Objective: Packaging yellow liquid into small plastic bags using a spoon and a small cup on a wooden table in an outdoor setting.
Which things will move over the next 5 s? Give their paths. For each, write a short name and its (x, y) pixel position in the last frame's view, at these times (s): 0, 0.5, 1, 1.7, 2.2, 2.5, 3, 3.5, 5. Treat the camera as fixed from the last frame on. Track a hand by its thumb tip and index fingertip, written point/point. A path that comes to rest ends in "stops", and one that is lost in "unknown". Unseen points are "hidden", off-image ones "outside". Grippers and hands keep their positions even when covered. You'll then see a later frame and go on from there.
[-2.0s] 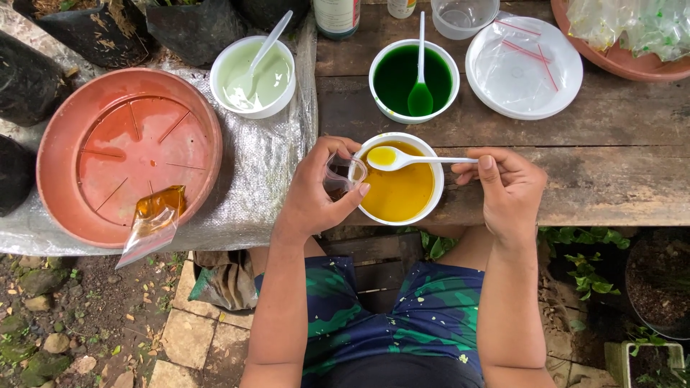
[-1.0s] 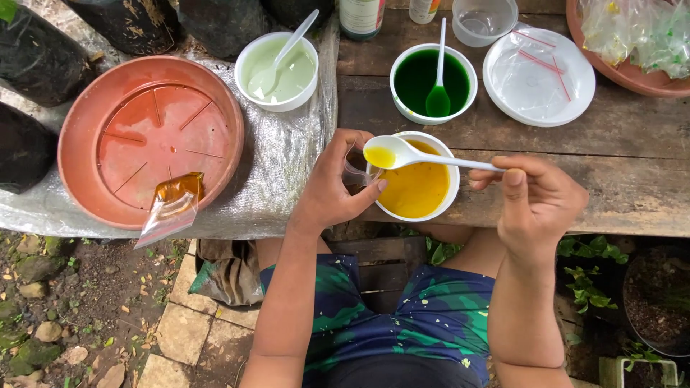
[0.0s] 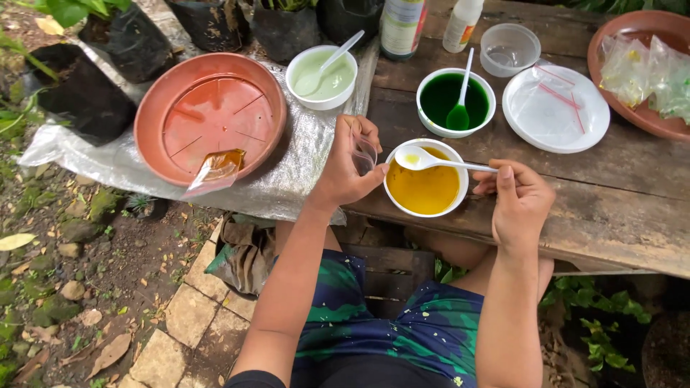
white plastic spoon: (440, 163) (443, 163) (437, 165) (454, 170) stops
small clear zip bag with red seal: (363, 155) (285, 164) (270, 160) (331, 151) (336, 128) (331, 136) (335, 148) (328, 173) (308, 167)
left hand: (389, 166)/(360, 142) (271, 181)/(285, 124) (280, 175)/(267, 115) (306, 111)/(307, 113) (285, 102)/(306, 103) (281, 105)/(302, 110) (313, 135)/(321, 116) (325, 154)/(326, 150) (288, 162)/(278, 157)
right hand: (507, 164)/(494, 162) (505, 163)/(491, 162) (496, 166)/(494, 159) (338, 126)/(333, 124) (351, 88)/(345, 89) (353, 93)/(354, 100) (354, 110)/(359, 122) (345, 154)/(344, 148) (320, 133)/(327, 142)

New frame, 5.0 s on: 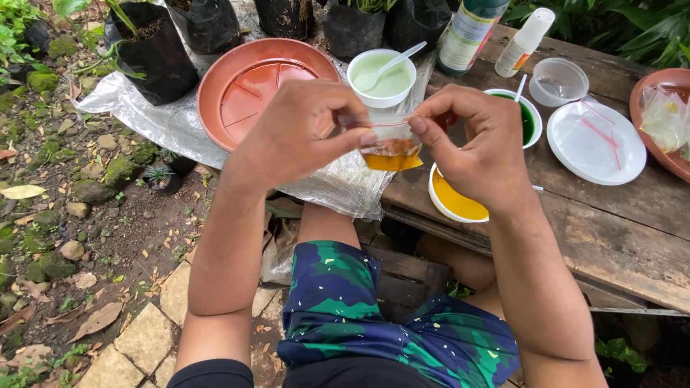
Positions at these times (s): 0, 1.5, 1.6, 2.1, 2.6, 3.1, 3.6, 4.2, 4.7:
small clear zip bag with red seal: (390, 145) (326, 120) (329, 120) (320, 124) (320, 124) (320, 124) (320, 124) hidden hidden
small clear zip bag with red seal: (592, 151) (592, 151) (592, 151) (592, 151) (573, 148) (609, 122) (586, 65) (604, 48) outside
left hand: (375, 138)/(366, 132) (311, 134)/(309, 145) (305, 139)/(306, 149) (386, 159)/(376, 153) (404, 153)/(387, 177) (408, 153)/(389, 169) (637, 26)/(589, 3) (599, 44)/(596, 52) outside/(613, 15)
right hand: (410, 116)/(413, 126) (345, 117)/(341, 118) (349, 125)/(347, 128) (441, 135)/(444, 135) (596, 155)/(613, 157) (632, 128)/(636, 126) (613, 59)/(618, 70) (654, 31)/(631, 37) outside

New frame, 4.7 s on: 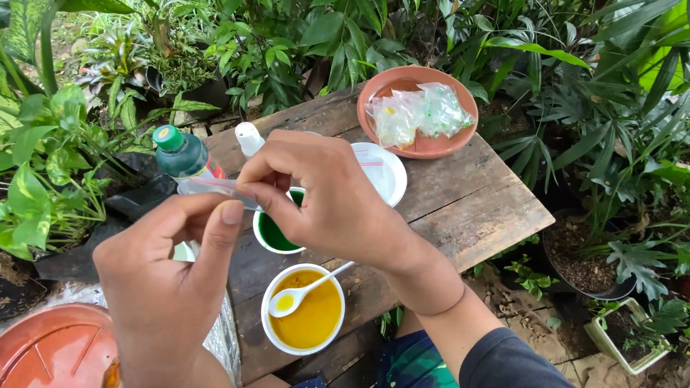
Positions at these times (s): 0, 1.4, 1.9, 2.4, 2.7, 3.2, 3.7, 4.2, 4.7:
small clear zip bag with red seal: (219, 194) (193, 205) (196, 204) (223, 205) (222, 211) (227, 196) (234, 245) (243, 244) (263, 234)
left hand: (234, 204)/(234, 207) (240, 212)/(246, 235) (224, 217)/(212, 253) (239, 240)/(233, 258) (187, 213)/(135, 160) (246, 238)/(156, 168) (279, 264)/(219, 201) (278, 229)/(234, 215) (268, 216)/(245, 208)
right hand: (239, 186)/(249, 194) (255, 217)/(276, 225) (256, 209)/(284, 219) (275, 199)/(263, 198) (275, 191)/(264, 195) (241, 191)/(249, 182) (231, 226)/(254, 208) (233, 289)/(191, 200) (224, 272)/(178, 164)

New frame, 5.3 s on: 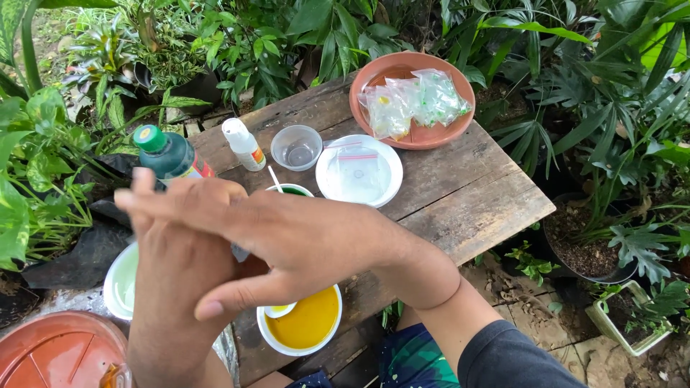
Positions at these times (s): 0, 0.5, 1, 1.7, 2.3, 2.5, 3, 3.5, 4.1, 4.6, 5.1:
small clear zip bag with red seal: (239, 253) (241, 242) (246, 221) (195, 197) (199, 196) (192, 191) (214, 224) (229, 238) (235, 255) (234, 246) (232, 235)
left hand: (257, 222)/(238, 195) (256, 223)/(240, 190) (277, 240)/(263, 223) (193, 228)/(150, 181) (169, 220)/(178, 230) (162, 217)/(156, 249) (268, 230)/(198, 163) (233, 235)/(215, 203) (259, 228)/(237, 220) (267, 238)/(249, 232) (245, 207)/(227, 197)
right hand: (201, 316)/(132, 196) (203, 295)/(148, 147) (233, 363)/(139, 245) (243, 306)/(168, 139) (257, 264)/(189, 106) (278, 265)/(206, 81) (226, 328)/(149, 153) (210, 327)/(141, 154) (197, 341)/(122, 185) (226, 365)/(132, 225) (214, 329)/(152, 144)

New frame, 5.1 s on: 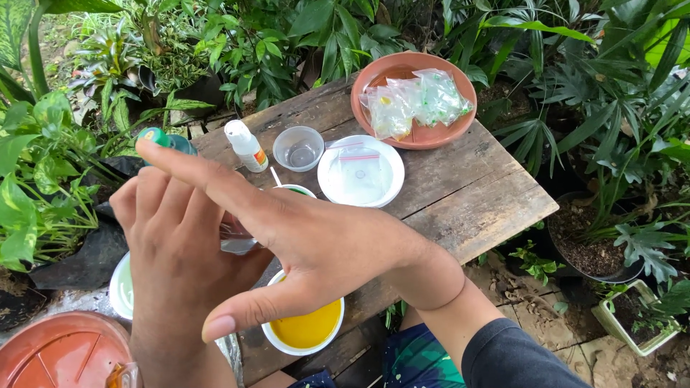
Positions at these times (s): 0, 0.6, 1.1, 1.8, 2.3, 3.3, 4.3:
small clear zip bag with red seal: (234, 236) (240, 237) (240, 229) (212, 220) (207, 233) (241, 249) (243, 238)
left hand: (247, 208)/(229, 198) (270, 207)/(247, 197) (278, 208)/(235, 203) (274, 233)/(199, 200) (272, 275)/(204, 190) (298, 280)/(256, 215) (294, 276)/(244, 199)
right hand: (214, 328)/(155, 147) (215, 332)/(159, 168) (236, 336)/(175, 190) (246, 301)/(193, 176) (254, 304)/(195, 198) (240, 219)/(225, 180) (251, 203)/(248, 185)

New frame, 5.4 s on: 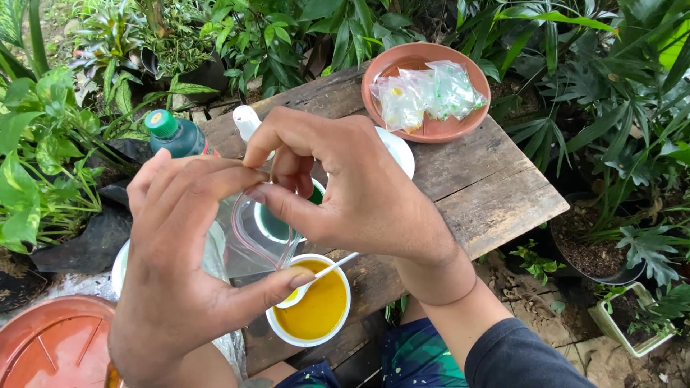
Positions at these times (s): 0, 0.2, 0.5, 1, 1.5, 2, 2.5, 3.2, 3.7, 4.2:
white plastic spoon: (316, 276) (316, 276) (316, 276) (312, 290) (313, 295) (319, 287) (271, 336) (256, 336) (332, 280) (323, 280)
small clear zip bag with red seal: (257, 233) (252, 243) (225, 275) (248, 320) (256, 324) (254, 328) (251, 334) (246, 340) (247, 334) (249, 334)
left hand: (315, 276)/(262, 188) (314, 280)/(258, 198) (265, 288)/(226, 235) (280, 323)/(249, 302) (292, 334)/(253, 303) (290, 335)/(258, 310) (288, 337)/(255, 313) (276, 339)/(251, 319) (279, 338)/(250, 323) (281, 335)/(250, 321)
right hand: (266, 191)/(257, 175) (252, 205)/(248, 186) (303, 221)/(294, 181) (336, 259)/(341, 238) (345, 260)/(344, 254) (357, 252)/(357, 246) (310, 299)/(309, 290) (294, 298)/(291, 287) (371, 238)/(365, 240) (360, 243)/(353, 244)

